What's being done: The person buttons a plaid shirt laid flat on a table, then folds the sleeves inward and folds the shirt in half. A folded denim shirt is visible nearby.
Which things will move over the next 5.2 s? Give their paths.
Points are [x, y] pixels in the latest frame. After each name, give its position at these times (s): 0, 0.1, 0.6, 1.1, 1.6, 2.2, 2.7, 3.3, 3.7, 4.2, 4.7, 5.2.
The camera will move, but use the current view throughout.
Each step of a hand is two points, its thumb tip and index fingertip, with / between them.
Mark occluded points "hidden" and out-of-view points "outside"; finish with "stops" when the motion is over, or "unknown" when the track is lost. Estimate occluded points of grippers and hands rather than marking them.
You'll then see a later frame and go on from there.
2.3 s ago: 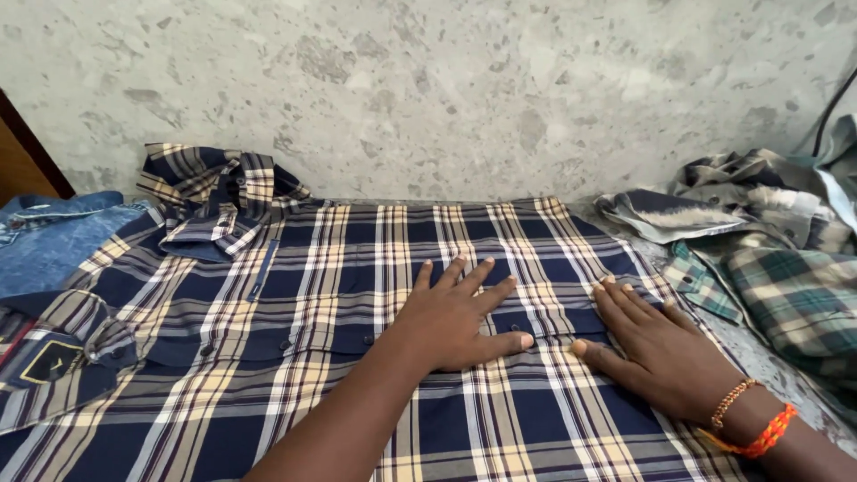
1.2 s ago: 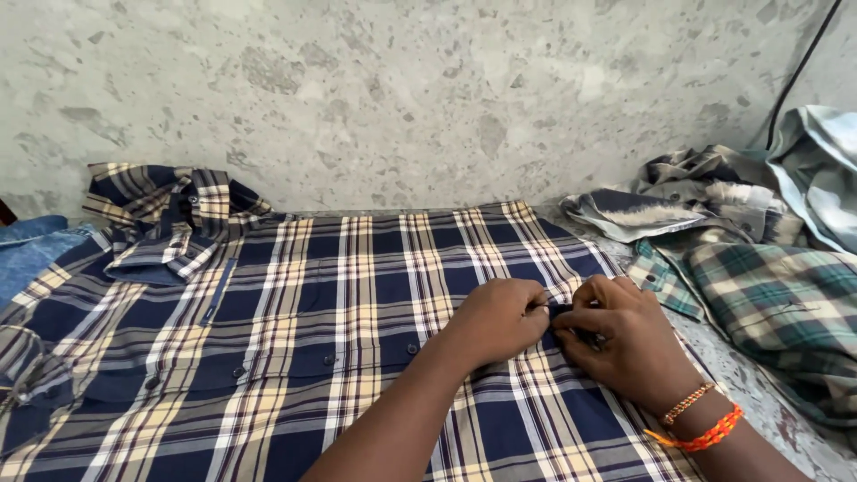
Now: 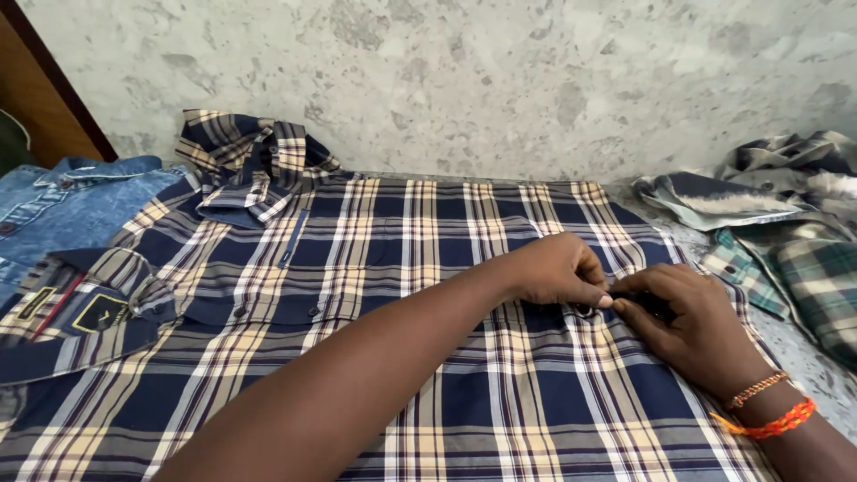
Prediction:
left hand: [606, 305]/[598, 295] [604, 305]/[594, 297] [598, 298]/[592, 291] [597, 299]/[596, 292] [606, 303]/[591, 296] [612, 301]/[597, 290] [611, 297]/[602, 290] [611, 305]/[603, 300] [615, 315]/[611, 306] [620, 307]/[632, 308] [623, 321]/[625, 316] [638, 335]/[633, 300]
right hand: [618, 308]/[614, 289] [613, 307]/[619, 294] [612, 307]/[624, 294] [613, 311]/[623, 293] [617, 314]/[624, 294] [616, 311]/[626, 292] [617, 302]/[629, 289] [633, 321]/[637, 302] [634, 329]/[646, 310] [659, 340]/[655, 315] [657, 330]/[652, 297] [659, 334]/[664, 305]

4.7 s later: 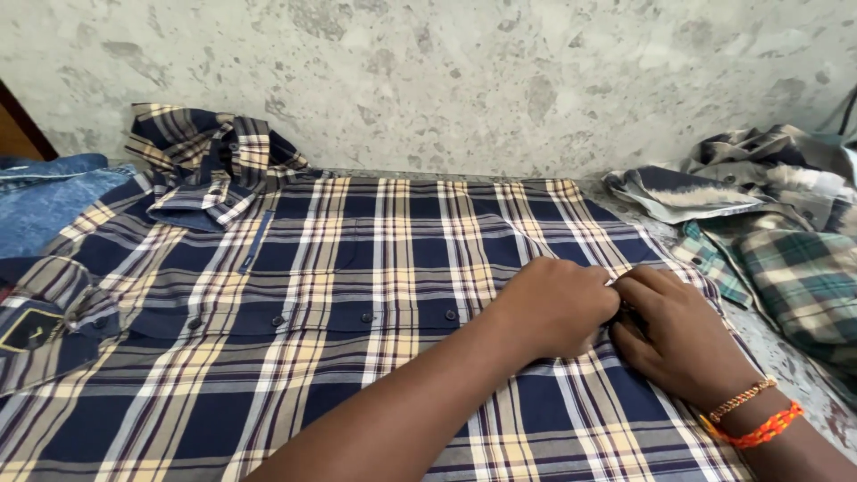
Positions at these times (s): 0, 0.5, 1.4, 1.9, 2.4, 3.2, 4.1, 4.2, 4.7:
navy and cream plaid shirt: [366, 325] [363, 323] [393, 307] [392, 318] [382, 322] [385, 317] [335, 341] [348, 295] [402, 283]
left hand: [586, 318]/[589, 313] [601, 331]/[596, 296] [337, 226]/[301, 183] [350, 398]/[331, 353] [359, 319]/[363, 261] [340, 424]/[325, 405] outside outside [326, 172]/[286, 137]
right hand: [619, 325]/[614, 293] [621, 329]/[625, 300] [516, 229]/[539, 189] [544, 396]/[548, 346] [527, 329]/[517, 283] [595, 388]/[576, 375] [675, 328]/[648, 293] [660, 286]/[635, 252] [589, 204]/[580, 177]

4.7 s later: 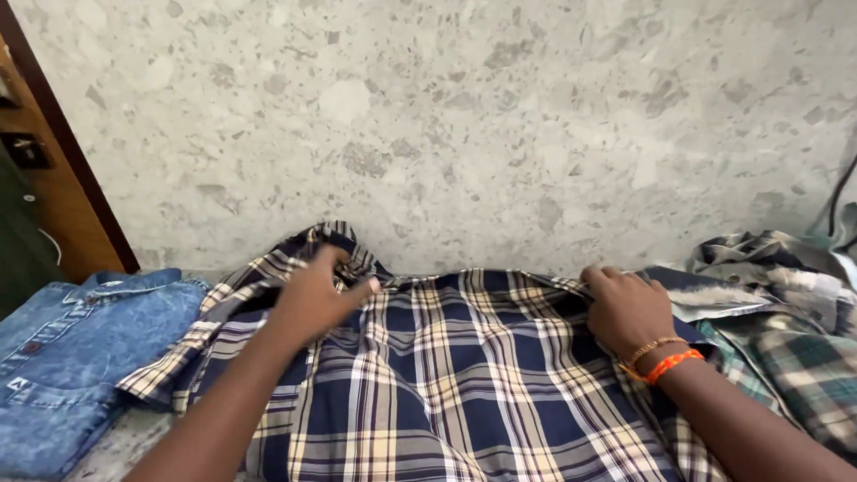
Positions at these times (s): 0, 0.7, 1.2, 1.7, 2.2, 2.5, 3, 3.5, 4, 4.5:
navy and cream plaid shirt: [435, 382] [424, 386] [508, 388] [505, 373] [504, 372] [503, 375] [503, 375] [500, 375] [507, 370] [478, 395]
left hand: [374, 286]/[342, 258] [279, 379]/[221, 346] [288, 246]/[256, 245] [332, 352]/[303, 336] [343, 326]/[301, 269] [368, 328]/[363, 316] [377, 320]/[336, 289] [354, 309]/[350, 323] [316, 375]/[336, 238] [359, 413]/[348, 402]
right hand: [600, 306]/[589, 282] [554, 315]/[563, 281] [424, 358]/[440, 361] [388, 399]/[401, 376] [443, 315]/[467, 336] [446, 319]/[466, 333] [447, 323]/[453, 344] [464, 319]/[465, 331] [441, 382]/[434, 359] [414, 349]/[417, 358]

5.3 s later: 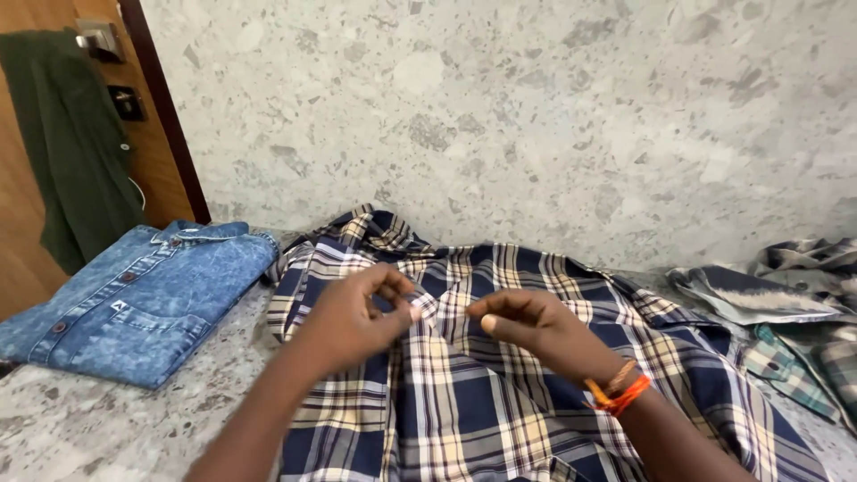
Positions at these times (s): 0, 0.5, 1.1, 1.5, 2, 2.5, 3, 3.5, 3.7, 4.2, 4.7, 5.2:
navy and cream plaid shirt: [495, 382] [494, 368] [477, 363] [480, 340] [467, 341] [463, 341] [463, 341] [463, 341] [463, 341] [463, 341] [463, 341] [447, 329]
left hand: [437, 320]/[427, 303] [365, 440]/[376, 346] [410, 308]/[387, 258] [371, 261]/[341, 198] [419, 287]/[388, 245] [401, 283]/[371, 242] [428, 286]/[404, 252] [470, 291]/[466, 267] [451, 286]/[437, 257] [422, 274]/[401, 251] [382, 273]/[351, 240] [372, 262]/[338, 236]
right hand: [487, 331]/[470, 321] [548, 414]/[569, 336] [568, 331]/[606, 282] [585, 292]/[641, 268] [536, 302]/[572, 267] [621, 320]/[625, 284] [510, 310]/[528, 274] [474, 307]/[474, 271] [472, 303]/[495, 265] [562, 290]/[591, 255] [556, 288]/[580, 260] [617, 286]/[645, 261]

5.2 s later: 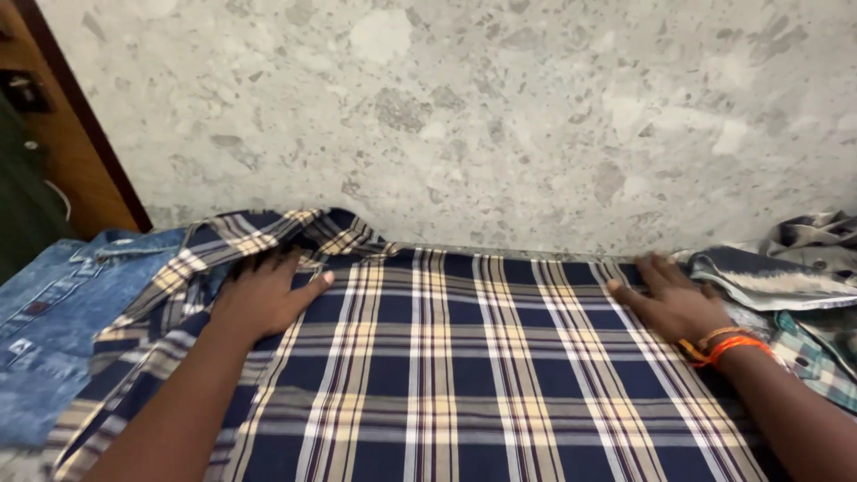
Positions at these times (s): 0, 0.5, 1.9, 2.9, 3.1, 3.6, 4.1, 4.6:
navy and cream plaid shirt: [422, 361] [434, 367] [431, 372] [450, 377] [447, 389] [450, 403] [450, 408] [458, 381]
left hand: [332, 281]/[293, 250] [291, 265]/[286, 252] [321, 271]/[297, 259] [286, 289]/[274, 294] [245, 279]/[255, 298] [262, 324]/[234, 356] [246, 316]/[242, 344] [262, 273]/[272, 293]
right hand: [614, 290]/[642, 258] [669, 269]/[681, 263] [634, 287]/[635, 254] [670, 273]/[665, 260] [692, 276]/[687, 270] [691, 369]/[657, 326] [659, 368]/[662, 355] [653, 323]/[649, 317]

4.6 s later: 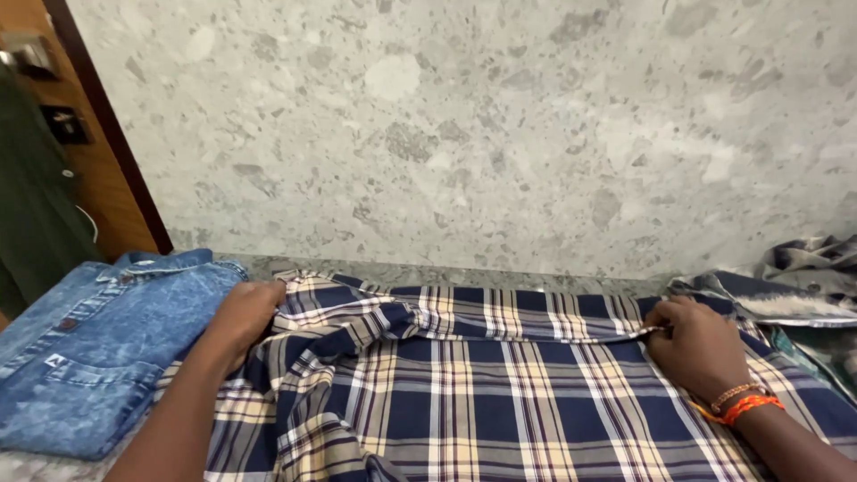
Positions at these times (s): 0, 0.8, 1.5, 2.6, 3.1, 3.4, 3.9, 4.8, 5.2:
navy and cream plaid shirt: [469, 388] [481, 385] [470, 404] [470, 399] [465, 406] [462, 404] [467, 414] [471, 396] [464, 400]
left hand: [281, 288]/[290, 307] [307, 317]/[261, 279] [295, 320]/[271, 261] [284, 315]/[289, 296] [376, 368]/[395, 314] [394, 386]/[403, 311] [362, 345]/[372, 335] [309, 313]/[302, 300] [332, 314]/[299, 339]
right hand: [655, 333]/[651, 328] [414, 428]/[432, 432] [587, 330]/[573, 360] [552, 350]/[556, 349] [572, 408]/[624, 407] [617, 379]/[617, 379] [561, 341]/[531, 324] [402, 372]/[389, 313] [389, 380]/[381, 362]

